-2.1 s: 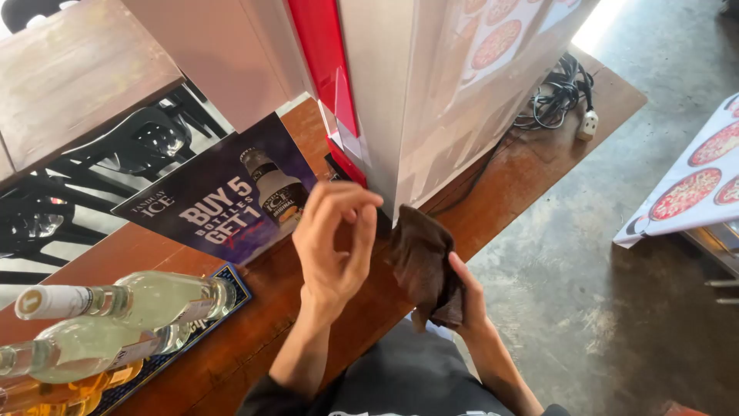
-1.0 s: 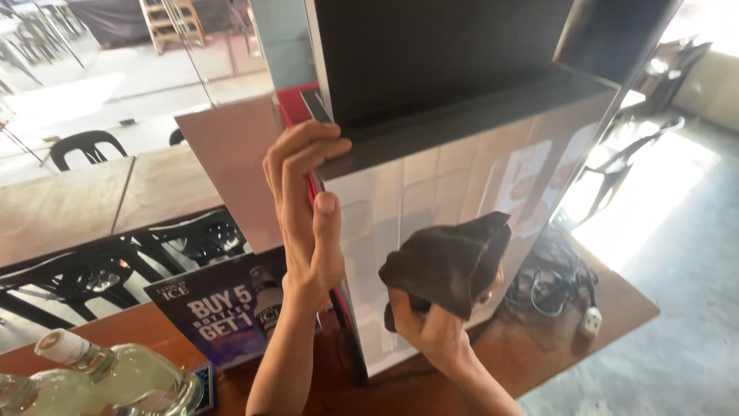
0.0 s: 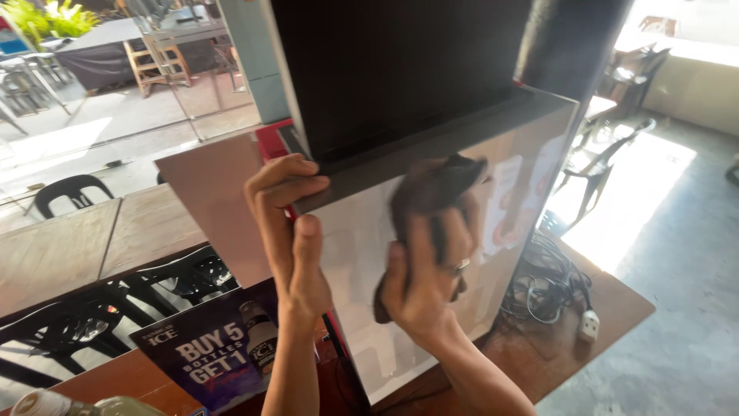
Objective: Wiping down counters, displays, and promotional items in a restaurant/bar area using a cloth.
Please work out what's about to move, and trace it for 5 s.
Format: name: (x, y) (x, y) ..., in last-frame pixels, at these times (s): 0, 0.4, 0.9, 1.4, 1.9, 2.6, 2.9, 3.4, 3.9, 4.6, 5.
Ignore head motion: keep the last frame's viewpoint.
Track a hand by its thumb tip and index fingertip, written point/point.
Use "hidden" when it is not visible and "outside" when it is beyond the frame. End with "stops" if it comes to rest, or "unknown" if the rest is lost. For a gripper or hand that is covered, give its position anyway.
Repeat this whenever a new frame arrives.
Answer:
dark brown cloth: (430, 208) (389, 263) (367, 248) (384, 213) (388, 250) (427, 265) (424, 224) (412, 215) (456, 247) (478, 236) (477, 251)
left hand: (310, 220)/(322, 187) (305, 220)/(321, 189) (298, 210)/(326, 181) (303, 209)/(329, 182) (310, 208)/(333, 182) (319, 214)/(328, 185) (314, 222)/(321, 191) (293, 228)/(302, 193) (293, 227)/(297, 193) (293, 231)/(297, 196) (291, 234)/(293, 208)
right hand: (401, 240)/(418, 207) (369, 277)/(367, 274) (349, 268)/(351, 268) (365, 223)/(370, 208) (379, 259)/(383, 240) (410, 272)/(421, 261) (406, 237)/(419, 223) (395, 235)/(389, 221) (447, 254)/(443, 239) (468, 241)/(480, 227) (469, 251)/(483, 235)

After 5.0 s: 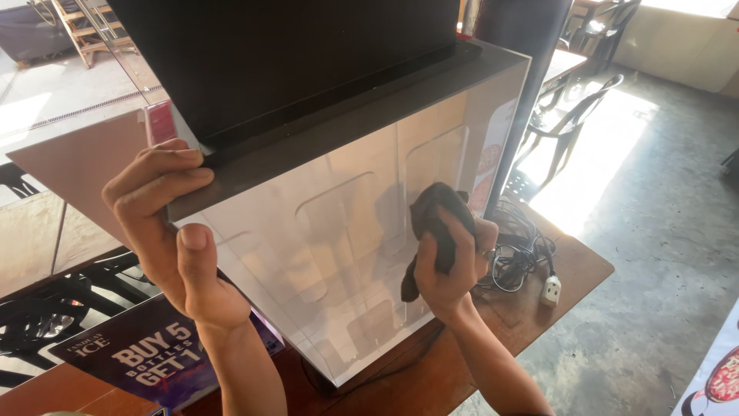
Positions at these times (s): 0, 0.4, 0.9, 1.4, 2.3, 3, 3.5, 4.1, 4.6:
dark brown cloth: (439, 225) (514, 134) (494, 190) (488, 184) (448, 256) (387, 285) (331, 312) (320, 324) (277, 279)
left hand: (185, 227)/(202, 190) (190, 230)/(207, 194) (201, 234)/(216, 196) (198, 232)/(209, 181) (204, 218)/(210, 169) (212, 210)/(218, 163) (223, 208)/(236, 161) (203, 193)/(246, 158) (193, 184)/(232, 150)
right hand: (431, 226)/(445, 207) (515, 136)/(535, 110) (488, 198)/(503, 183) (490, 190)/(504, 173) (450, 243)/(461, 232) (379, 280)/(388, 268) (333, 316)/(335, 298) (312, 319)/(316, 305) (272, 270)/(269, 251)

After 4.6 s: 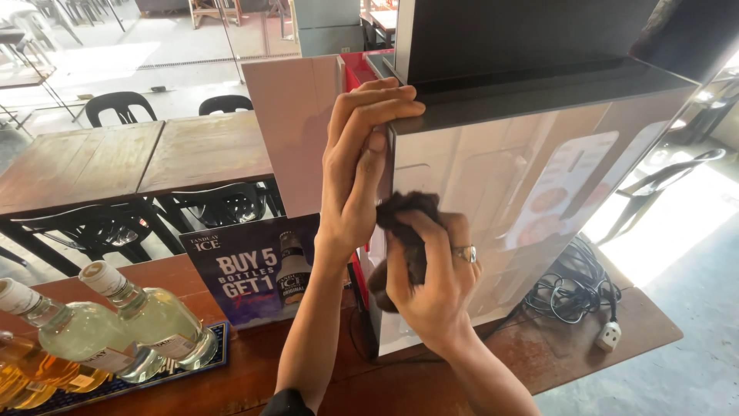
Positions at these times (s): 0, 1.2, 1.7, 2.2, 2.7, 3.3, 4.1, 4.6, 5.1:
dark brown cloth: (404, 235) (392, 333) (387, 347) (416, 368) (437, 329) (446, 304) (458, 340) (458, 362) (391, 303)
left hand: (382, 134)/(414, 116) (370, 162)/(383, 158) (367, 168)/(373, 161) (364, 162)/(377, 160) (372, 155)/(382, 150) (359, 161)/(370, 146) (338, 182)/(339, 127) (451, 387)/(445, 360) (384, 337)/(359, 305)
right hand: (399, 227)/(409, 208) (385, 335)/(389, 324) (383, 348)/(385, 337) (425, 363)/(429, 352) (439, 330)/(449, 317) (446, 306)/(458, 300) (457, 343)/(464, 335) (447, 385)/(468, 360) (331, 359)/(342, 306)

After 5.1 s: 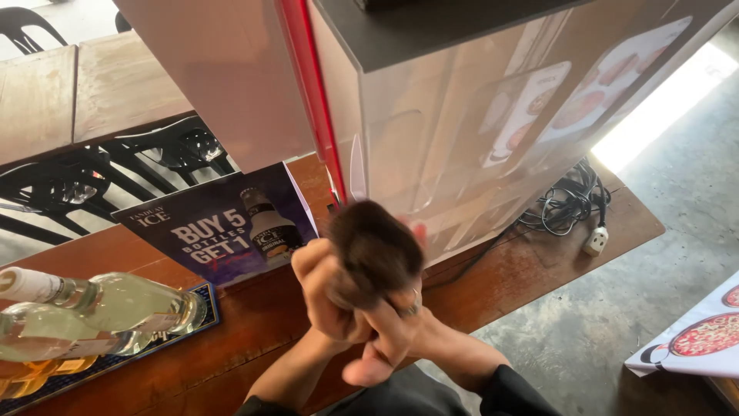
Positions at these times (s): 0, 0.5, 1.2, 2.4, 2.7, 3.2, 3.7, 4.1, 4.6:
dark brown cloth: (373, 252) (466, 246) (382, 185) (381, 77) (357, 194) (374, 242) (374, 281) (372, 295) (390, 300)
left hand: (370, 289)/(336, 260) (412, 242)/(404, 223) (317, 258)/(328, 178) (309, 143)/(284, 78) (357, 221)/(326, 169) (367, 265)/(350, 230) (376, 301)/(366, 275) (368, 320)/(368, 304) (401, 318)/(380, 303)
right hand: (312, 326)/(316, 265) (451, 277)/(490, 254) (338, 236)/(349, 200) (395, 208)/(422, 135) (370, 267)/(385, 209) (388, 283)/(393, 268) (385, 315)/(389, 285) (383, 329)/(376, 295) (407, 324)/(398, 294)

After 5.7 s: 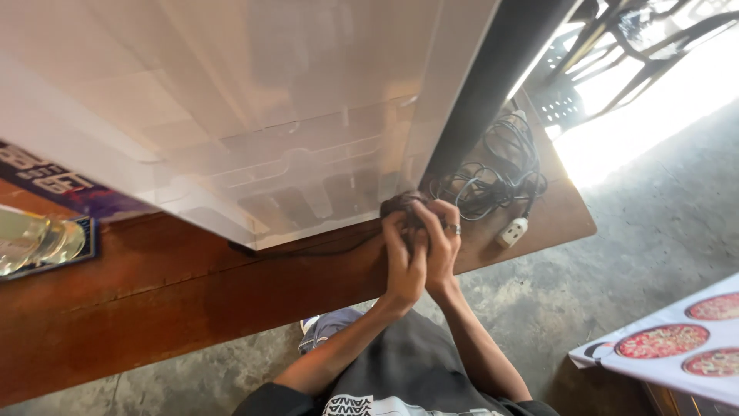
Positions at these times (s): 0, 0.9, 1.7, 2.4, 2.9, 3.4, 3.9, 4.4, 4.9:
dark brown cloth: (405, 211) (407, 194) (439, 159) (424, 145) (463, 54) (512, 11) outside (470, 100) (443, 173)
left hand: (420, 232)/(407, 213) (422, 234)/(404, 201) (464, 224)/(442, 187) (485, 190)/(443, 170) (547, 136)/(479, 101) (590, 113)/(544, 82) (639, 41)/outside (539, 160)/(499, 138) (499, 201)/(462, 188)
right hand: (412, 230)/(415, 204) (407, 211)/(419, 193) (448, 179)/(444, 160) (423, 158)/(406, 144) (451, 70)/(431, 60) (484, 44)/(474, 15) outside (461, 125)/(447, 102) (430, 186)/(421, 173)

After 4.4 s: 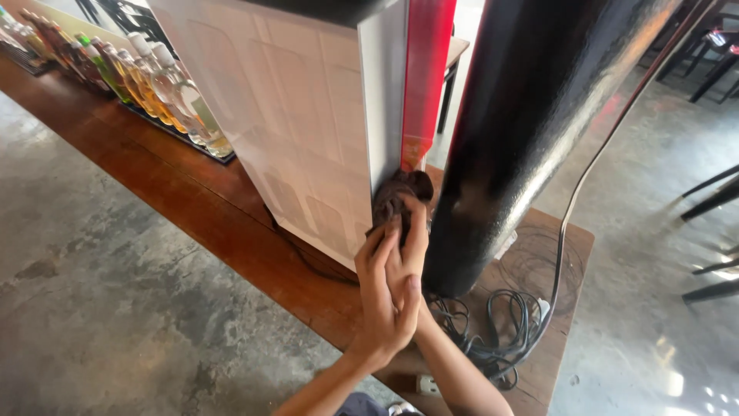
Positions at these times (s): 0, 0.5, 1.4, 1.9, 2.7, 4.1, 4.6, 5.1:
dark brown cloth: (400, 199) (395, 260) (405, 197) (407, 197) (403, 85) (402, 89) (393, 159) (391, 277)
left hand: (411, 276)/(388, 231) (403, 308)/(387, 274) (419, 269)/(399, 221) (428, 269)/(405, 217) (423, 204)/(387, 133) (426, 203)/(389, 136) (415, 255)/(382, 202) (408, 338)/(386, 297)
right hand: (394, 216)/(400, 197) (390, 268)/(393, 254) (401, 214)/(411, 187) (396, 221)/(410, 193) (377, 135)/(412, 81) (387, 122)/(405, 74) (391, 185)/(401, 150) (394, 298)/(401, 276)

